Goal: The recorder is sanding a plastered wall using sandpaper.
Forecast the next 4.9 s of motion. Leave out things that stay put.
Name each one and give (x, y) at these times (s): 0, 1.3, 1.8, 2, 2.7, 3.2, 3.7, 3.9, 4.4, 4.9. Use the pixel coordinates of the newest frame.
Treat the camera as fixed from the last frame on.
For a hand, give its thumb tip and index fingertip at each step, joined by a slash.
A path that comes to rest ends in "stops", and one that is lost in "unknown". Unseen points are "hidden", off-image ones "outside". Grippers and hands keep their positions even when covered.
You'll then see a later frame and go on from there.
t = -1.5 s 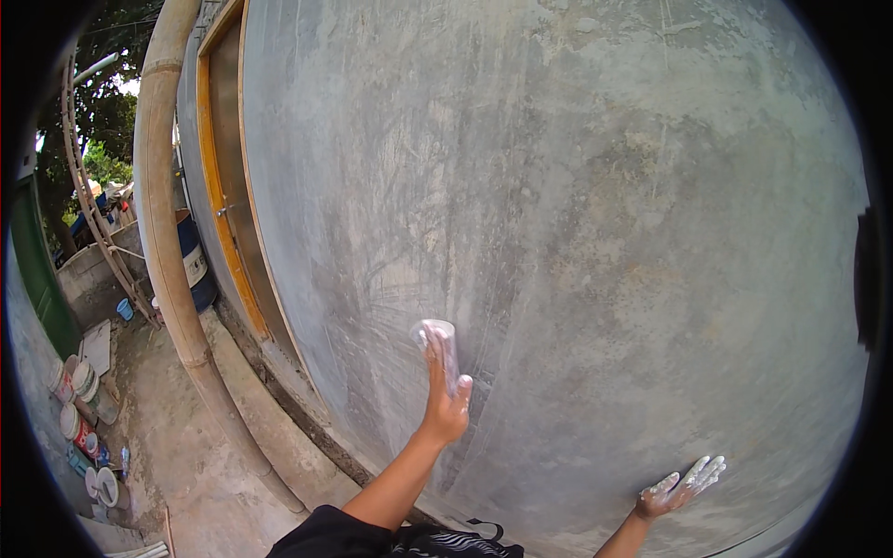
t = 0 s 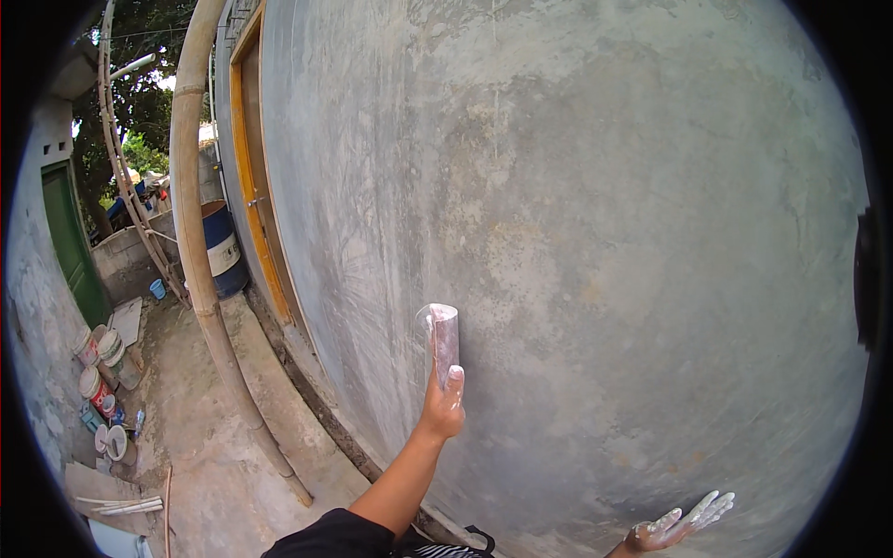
sheet of sandpaper: (444, 338) (424, 304) (446, 336) (428, 313) (450, 334) (445, 322) (451, 308) (415, 267) (428, 276) (417, 251)
left hand: (426, 324)/(430, 305) (431, 334)/(437, 317) (459, 355)/(440, 318) (444, 342)/(437, 318) (468, 356)/(442, 318) (465, 345)/(445, 305) (472, 335)/(444, 292) (436, 301)/(430, 278) (463, 312)/(431, 268) (440, 274)/(411, 232)
right hand: (664, 521)/(693, 507) (689, 510)/(721, 489) stops

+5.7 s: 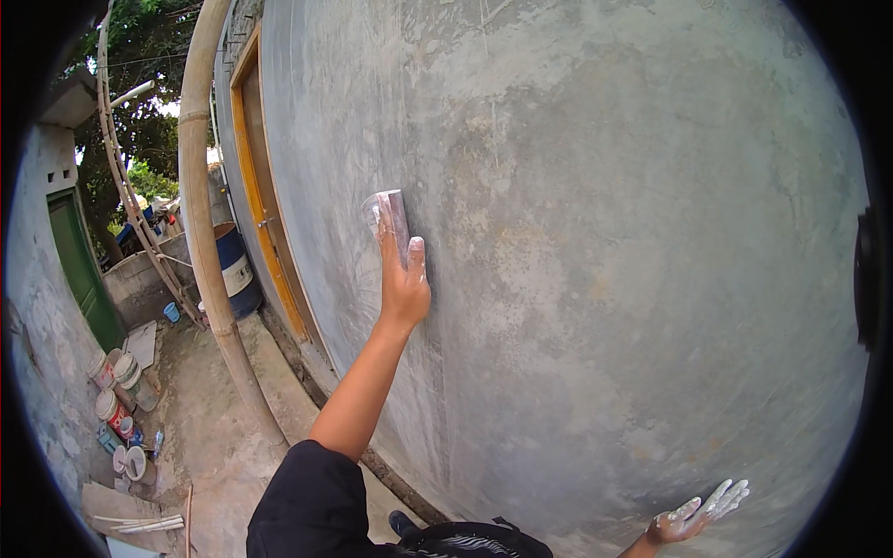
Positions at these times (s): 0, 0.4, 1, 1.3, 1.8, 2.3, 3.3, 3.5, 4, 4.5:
sheet of sandpaper: (391, 222) (359, 193) (346, 165) (339, 157) (350, 171) (374, 173) (423, 295) (398, 302) (426, 350) (454, 375)
left hand: (421, 234)/(387, 200) (373, 207)/(357, 187) (359, 176)/(359, 167) (357, 168)/(353, 162) (375, 179)/(365, 161) (383, 182)/(370, 158) (434, 317)/(415, 281) (419, 321)/(422, 314) (443, 367)/(441, 357) (460, 386)/(444, 362)

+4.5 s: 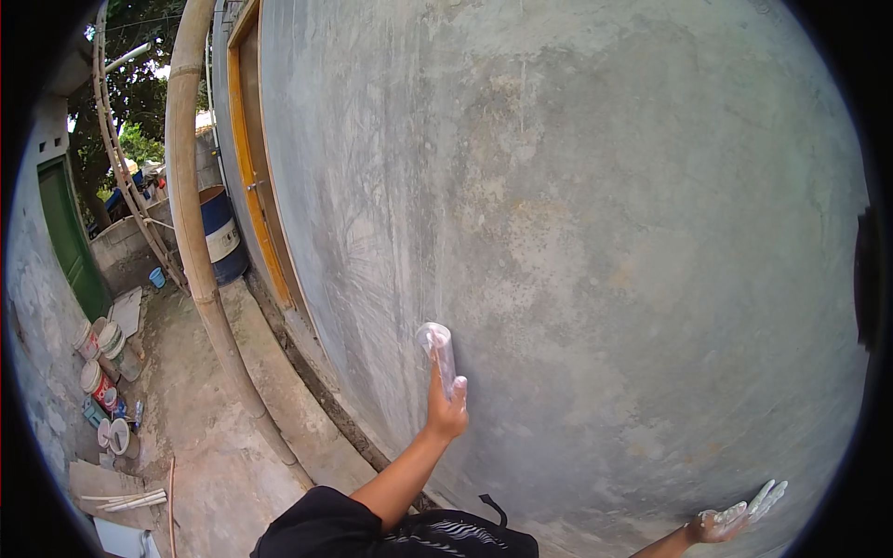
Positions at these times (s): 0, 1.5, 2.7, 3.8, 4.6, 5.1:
sheet of sandpaper: (441, 353) (429, 336) (428, 330) (431, 331) (423, 306) (418, 289)
right hand: (743, 495)/(774, 471) (735, 501)/(763, 488) (725, 508)/(750, 501) (724, 511)/(753, 499) (743, 504)/(770, 483) (747, 498)/(771, 477)

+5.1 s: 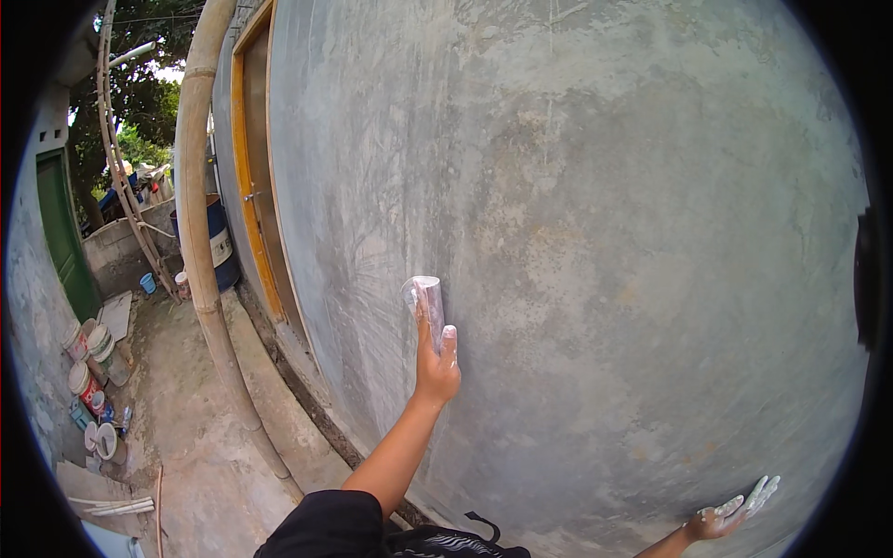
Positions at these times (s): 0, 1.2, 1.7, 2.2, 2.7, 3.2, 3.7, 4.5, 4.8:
sheet of sandpaper: (428, 308) (592, 418) (590, 437) (646, 462) (686, 485) (706, 529) (730, 543) (756, 540) outside
left hand: (456, 334)/(428, 302) (564, 447)/(590, 438) (549, 461)/(573, 426) (437, 371)/(439, 324) (438, 369)/(431, 322) (449, 386)/(449, 328) (629, 504)/(648, 456) (646, 471)/(651, 432) (640, 469)/(639, 428)
right hand: (745, 493)/(767, 473) (599, 468)/(600, 455) (587, 476)/(583, 454) (632, 484)/(654, 449) (655, 492)/(677, 488) (686, 529)/(687, 528) (716, 544)/(718, 542) (739, 540)/(742, 536) (719, 553)/(716, 552)

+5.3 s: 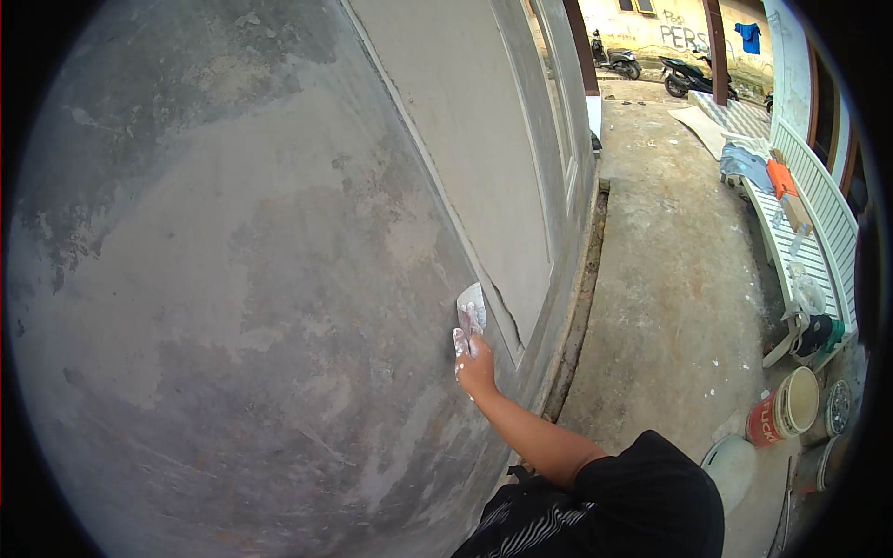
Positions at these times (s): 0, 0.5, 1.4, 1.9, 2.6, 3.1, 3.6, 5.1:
sheet of sandpaper: (472, 310) (471, 302) (480, 311) (479, 315) (458, 280) (462, 275) (468, 290) (487, 328)
right hand: (455, 330)/(458, 336) (453, 328)/(455, 313) (463, 336)/(464, 329) (462, 337)/(464, 338) (444, 320)/(444, 313) (451, 311)/(453, 313) (456, 323)/(457, 322) (472, 347)/(474, 349)

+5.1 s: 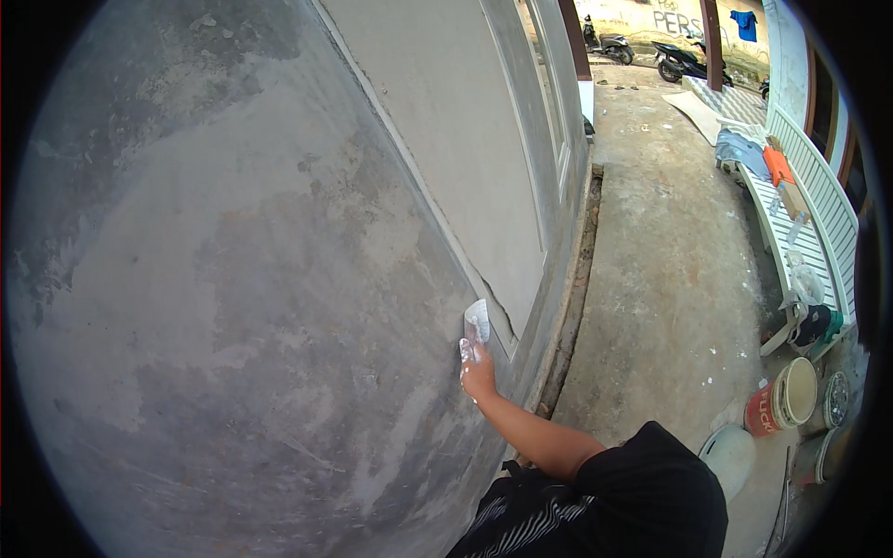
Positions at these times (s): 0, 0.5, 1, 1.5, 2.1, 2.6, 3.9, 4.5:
sheet of sandpaper: (476, 324) (479, 325) (478, 315) (469, 293) (458, 264) (441, 237) (413, 331) (451, 281)
right hand: (461, 344)/(464, 346) (463, 336)/(462, 341) (462, 335)/(465, 341) (450, 320)/(452, 315) (438, 297)/(441, 285) (421, 283)/(423, 262) (413, 363)/(410, 348) (429, 330)/(430, 325)

